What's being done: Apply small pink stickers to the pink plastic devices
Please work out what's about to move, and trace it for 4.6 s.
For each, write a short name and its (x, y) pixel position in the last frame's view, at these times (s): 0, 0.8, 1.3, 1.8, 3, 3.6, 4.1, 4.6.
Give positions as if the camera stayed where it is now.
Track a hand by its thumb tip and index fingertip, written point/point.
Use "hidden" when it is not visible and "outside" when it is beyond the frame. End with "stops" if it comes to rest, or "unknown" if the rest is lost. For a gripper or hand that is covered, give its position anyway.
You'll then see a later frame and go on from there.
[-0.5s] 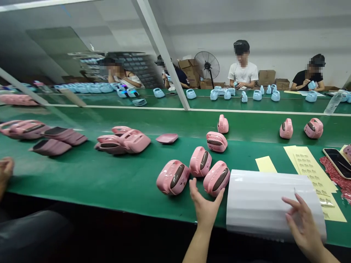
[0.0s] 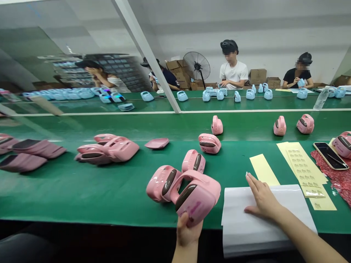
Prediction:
white sheet of pink stickers: (266, 219) (284, 181) (264, 189) (271, 186) stops
pink plastic device with handle: (196, 197) (238, 203) (228, 181) (255, 182) (236, 182) stops
left hand: (184, 207)/(188, 187) (228, 215)/(231, 188) (227, 179)/(220, 171) (248, 198)/(247, 173) (221, 185)/(233, 172) (221, 185)/(233, 172) (221, 182)/(233, 171) (222, 183)/(236, 170)
right hand: (244, 208)/(246, 176) (263, 197)/(275, 206) (258, 188)/(259, 164) (261, 169)/(264, 150) (249, 182)/(261, 170) (251, 181)/(263, 169) (247, 184)/(258, 172) (248, 188)/(252, 176)

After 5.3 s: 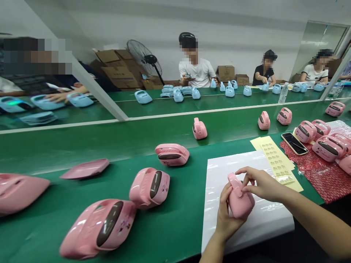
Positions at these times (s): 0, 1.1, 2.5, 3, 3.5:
pink plastic device with handle: (240, 197) (237, 199) (242, 125) (253, 120) (253, 120)
pink plastic device with handle: (264, 121) (264, 121) (264, 121) (270, 119) (273, 118)
right hand: (243, 189)/(234, 177) (244, 195)/(233, 185) (247, 128)/(247, 119) (261, 114)/(268, 109) (274, 124)/(276, 121)

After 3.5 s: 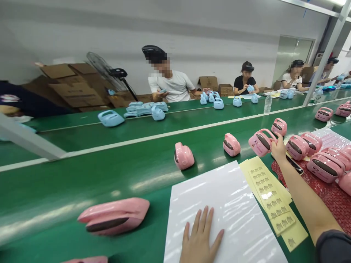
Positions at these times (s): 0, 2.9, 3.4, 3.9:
pink plastic device with handle: (262, 142) (223, 223) stops
pink plastic device with handle: (184, 156) outside outside outside
left hand: (218, 230)/(213, 209) outside outside outside
right hand: (264, 141)/(266, 137) (306, 238)/(306, 239) outside outside

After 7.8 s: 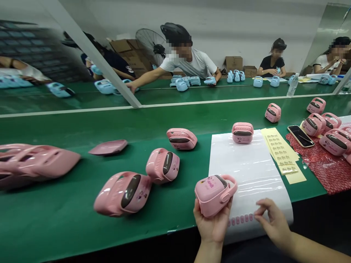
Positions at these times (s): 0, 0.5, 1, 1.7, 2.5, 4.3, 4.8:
pink plastic device with handle: (215, 194) (220, 190) (219, 189) (218, 191) (234, 205) (272, 130) (253, 113)
left hand: (201, 198)/(210, 177) (209, 197)/(227, 173) (206, 196)/(222, 174) (205, 197)/(222, 175) (238, 225)/(223, 183) unknown
right hand: (257, 211)/(256, 202) (232, 189)/(242, 179) (232, 188)/(239, 180) (235, 198)/(223, 185) (238, 198)/(225, 168) (278, 127)/(277, 118) (251, 108)/(253, 106)

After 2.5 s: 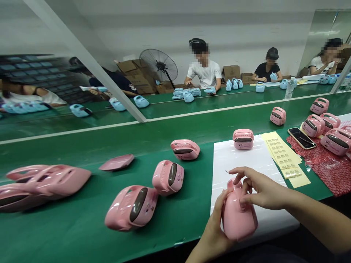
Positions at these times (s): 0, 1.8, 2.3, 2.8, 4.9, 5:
pink plastic device with handle: (239, 212) (272, 133) (253, 118) (262, 115) stops
right hand: (242, 205)/(227, 175) (278, 130)/(277, 122) (250, 114)/(253, 111) (236, 152)/(231, 144) (296, 169)/(299, 172) (298, 169)/(300, 172)

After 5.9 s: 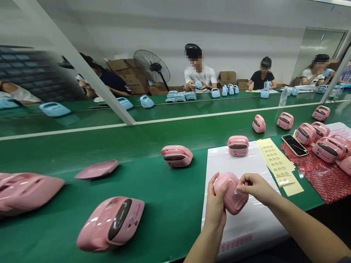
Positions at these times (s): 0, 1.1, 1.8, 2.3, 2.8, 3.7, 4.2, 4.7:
pink plastic device with handle: (231, 193) (223, 195) (221, 201) (220, 202) (218, 204) (226, 210) (235, 218) (235, 217)
left hand: (229, 178)/(219, 173) (210, 196)/(214, 179) (201, 207)/(214, 185) (206, 209)/(219, 185) (205, 211)/(219, 185) (221, 230)/(205, 188) (231, 244)/(224, 195) (234, 241)/(224, 194)
right hand: (235, 189)/(239, 190) (252, 239)/(239, 230) (241, 197)/(251, 184) (232, 199)/(241, 191) (233, 206)/(230, 201) (249, 188)/(246, 172) (240, 207)/(229, 188) (240, 208)/(230, 194)

